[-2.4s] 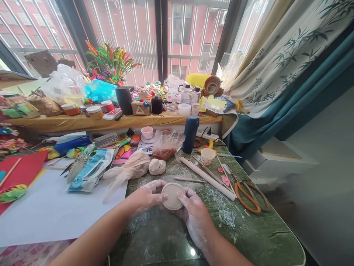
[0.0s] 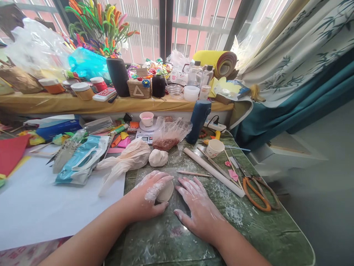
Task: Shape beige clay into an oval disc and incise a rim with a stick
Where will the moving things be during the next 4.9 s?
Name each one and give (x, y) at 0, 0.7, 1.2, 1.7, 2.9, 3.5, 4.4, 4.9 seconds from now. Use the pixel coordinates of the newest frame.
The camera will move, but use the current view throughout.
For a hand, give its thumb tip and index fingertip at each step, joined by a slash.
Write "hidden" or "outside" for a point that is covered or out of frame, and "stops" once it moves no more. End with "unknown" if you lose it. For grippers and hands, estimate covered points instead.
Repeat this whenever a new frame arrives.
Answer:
left hand: (165, 205)/(175, 180) (162, 206)/(171, 178) (155, 207)/(166, 176) (157, 205)/(165, 176) (150, 203)/(163, 174) (152, 204)/(164, 173) (155, 209)/(165, 175) (157, 206)/(166, 174)
right hand: (176, 212)/(174, 189) (174, 224)/(165, 201) (174, 225)/(166, 202) (163, 229)/(158, 202) (153, 214)/(154, 189) (171, 193)/(172, 176) (171, 200)/(171, 183) (173, 209)/(171, 192)

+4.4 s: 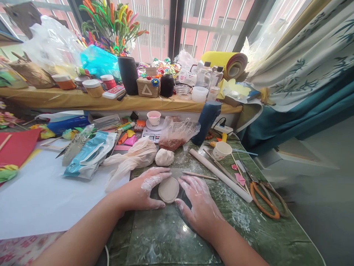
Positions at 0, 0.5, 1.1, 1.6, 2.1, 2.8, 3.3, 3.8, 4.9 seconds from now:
beige clay disc: (169, 189) (168, 189) (168, 189) (172, 186) (172, 184) (177, 185) (178, 185) (180, 182) (186, 179)
short wooden modeling stick: (200, 175) (200, 175) (200, 175) (200, 175) (200, 175) (200, 175) (200, 175) (196, 168) (199, 169)
left hand: (161, 208)/(172, 174) (163, 205)/(173, 173) (164, 208)/(175, 174) (173, 198)/(176, 171) (166, 195)/(173, 170) (174, 197)/(178, 172) (174, 197)/(181, 172) (180, 194)/(180, 169) (185, 188)/(190, 166)
right hand: (177, 200)/(177, 182) (179, 209)/(177, 192) (181, 208)/(179, 190) (184, 203)/(183, 183) (205, 219)/(203, 185) (203, 235)/(200, 184) (202, 213)/(201, 182) (199, 186)/(198, 172) (204, 183)/(199, 171)

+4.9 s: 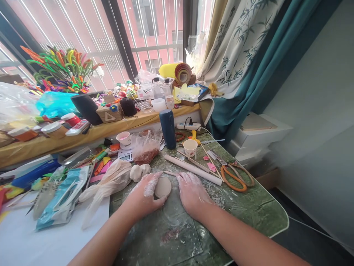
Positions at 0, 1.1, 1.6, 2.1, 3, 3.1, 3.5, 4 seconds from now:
beige clay disc: (163, 188) (163, 187) (162, 188) (159, 191) (158, 199) (158, 201) (158, 201) (160, 207)
left hand: (163, 197)/(163, 174) (167, 190)/(160, 173) (165, 194)/(161, 175) (154, 203)/(166, 179) (159, 212)/(164, 189) (157, 215)/(162, 188) (153, 215)/(163, 184) (158, 203)/(161, 192)

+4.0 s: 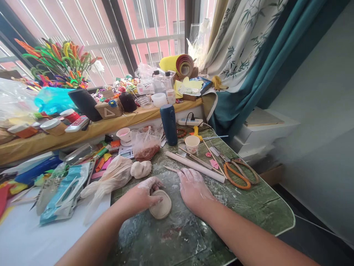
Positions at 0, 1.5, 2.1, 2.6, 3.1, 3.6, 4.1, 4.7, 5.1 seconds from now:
beige clay disc: (160, 205) (162, 196) (148, 204) (128, 191) (132, 195) stops
left hand: (159, 201)/(162, 189) (144, 185)/(161, 183) (139, 184)/(154, 182) (123, 176)/(132, 169) (126, 184)/(133, 177) (122, 184)/(130, 179) (121, 184)/(131, 176) stops
right hand: (182, 183)/(177, 172) (170, 204)/(164, 198) (160, 223)/(154, 201) (178, 186)/(174, 178) (152, 236)/(152, 202) (150, 256)/(147, 211) (161, 231)/(164, 195) (166, 253)/(162, 212) (156, 244)/(155, 211)

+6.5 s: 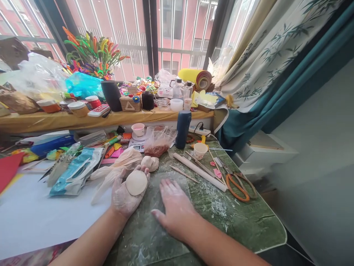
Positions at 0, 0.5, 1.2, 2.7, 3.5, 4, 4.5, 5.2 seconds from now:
beige clay disc: (137, 183) (136, 185) (147, 189) (156, 184) (165, 190) (171, 193) (177, 193) (184, 193)
left hand: (127, 172)/(138, 166) (127, 172)/(139, 166) (150, 178)/(154, 175) (147, 167)/(164, 163) (155, 176)/(173, 171) (161, 180)/(166, 164) (160, 173)/(177, 172) (169, 178)/(169, 162)
right hand: (146, 223)/(156, 192) (147, 225)/(151, 195) (184, 204)/(176, 193) unknown

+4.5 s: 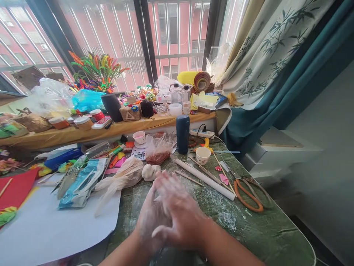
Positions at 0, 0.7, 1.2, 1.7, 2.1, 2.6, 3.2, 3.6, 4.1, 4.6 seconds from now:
beige clay disc: (177, 205) (186, 204) (165, 212) (184, 205) (165, 208) (183, 202) (155, 191) (173, 201) (165, 199) (188, 186)
left hand: (160, 182)/(178, 180) (165, 190)/(166, 171) (154, 189)/(171, 179) unknown
right hand: (161, 230)/(159, 179) (201, 181)/(171, 171) (160, 218)/(158, 173) (197, 179)/(169, 176) (163, 213)/(161, 171) (195, 175)/(170, 172) (190, 173)/(179, 169) (185, 174)/(162, 175) (163, 204)/(158, 175) (198, 165)/(173, 163)

